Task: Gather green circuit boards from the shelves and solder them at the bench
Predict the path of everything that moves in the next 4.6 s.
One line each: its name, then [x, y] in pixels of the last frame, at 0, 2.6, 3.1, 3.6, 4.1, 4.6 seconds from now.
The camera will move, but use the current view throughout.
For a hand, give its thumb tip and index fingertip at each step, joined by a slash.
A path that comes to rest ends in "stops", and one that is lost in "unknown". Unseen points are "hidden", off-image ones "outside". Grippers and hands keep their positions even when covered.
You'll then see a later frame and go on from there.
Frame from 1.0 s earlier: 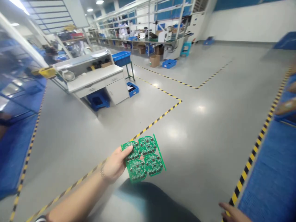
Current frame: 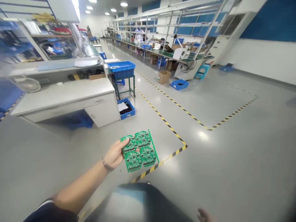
green four-section circuit board panel: [139, 150] [148, 56] [135, 52] [128, 50] [121, 49] [114, 49]
left hand: [131, 140]/[136, 140] [145, 55]/[147, 55] [132, 52]/[133, 52] [126, 50]/[126, 50] [120, 49]/[120, 49] [112, 49]/[112, 50]
right hand: [195, 205]/[194, 206] [155, 59]/[156, 60] unknown

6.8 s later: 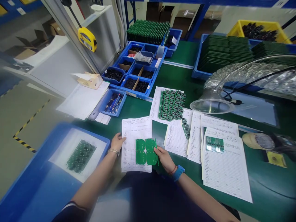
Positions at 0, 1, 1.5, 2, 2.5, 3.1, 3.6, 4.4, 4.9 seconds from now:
green four-section circuit board panel: [147, 152] [164, 162] [163, 166] [194, 155] [230, 174] [225, 172] [207, 169] [134, 131] [129, 129]
printed paper form: [136, 142] [138, 137] [139, 138] [139, 140] [138, 140] [141, 139] [136, 133] [131, 132] [131, 132]
left hand: [126, 138]/[122, 133] [119, 150]/[121, 138] [119, 151]/[122, 139] [120, 151]/[121, 137] [121, 150]/[123, 137] [125, 142]/[127, 132] [128, 132]/[126, 121] [127, 154]/[126, 145] [123, 153]/[124, 146]
right hand: [154, 148]/[151, 150] [181, 162]/[173, 156] [179, 166]/[170, 160] [211, 151]/[200, 148] [198, 150]/[194, 161] [192, 150]/[193, 159] [188, 155]/[183, 161] [133, 121]/[137, 125] [130, 137]/[130, 137]

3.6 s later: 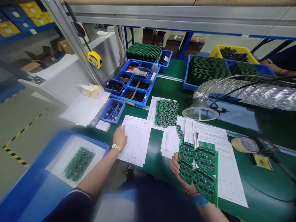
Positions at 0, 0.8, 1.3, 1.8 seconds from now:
green four-section circuit board panel: [198, 170] [132, 137] [128, 135] [128, 135]
left hand: [127, 138]/[125, 128] [125, 160]/[125, 151] [122, 159]/[123, 152] [158, 175]/[166, 168]
right hand: [180, 156]/[176, 161] [131, 128]/[135, 131] [129, 141]/[128, 142] [191, 207]/[192, 213]

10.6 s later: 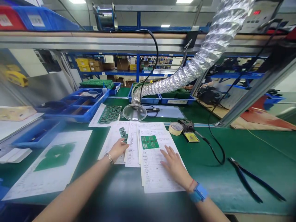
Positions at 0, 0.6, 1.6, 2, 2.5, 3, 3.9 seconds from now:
small rectangular green circuit board: [149, 142] [148, 141] [145, 141] [121, 149] [88, 146] [87, 146] [117, 140]
printed paper form with handwriting: [160, 160] [156, 160] [157, 159] [133, 170] [97, 167] [96, 167] [92, 163]
loose stack of printed forms: [124, 144] [122, 142] [125, 147] [102, 156] [69, 150] [79, 141] [76, 149]
left hand: [130, 144]/[126, 139] [137, 148]/[134, 142] [123, 156]/[123, 144] [96, 166]/[99, 149] [52, 152]/[53, 144] [73, 155]/[71, 153] [73, 148]/[74, 147]
right hand: [163, 161]/[161, 151] [163, 160]/[162, 152] [149, 158]/[147, 147] [122, 169]/[122, 156] [79, 166]/[86, 152] [92, 162]/[93, 148] [117, 151]/[119, 139]

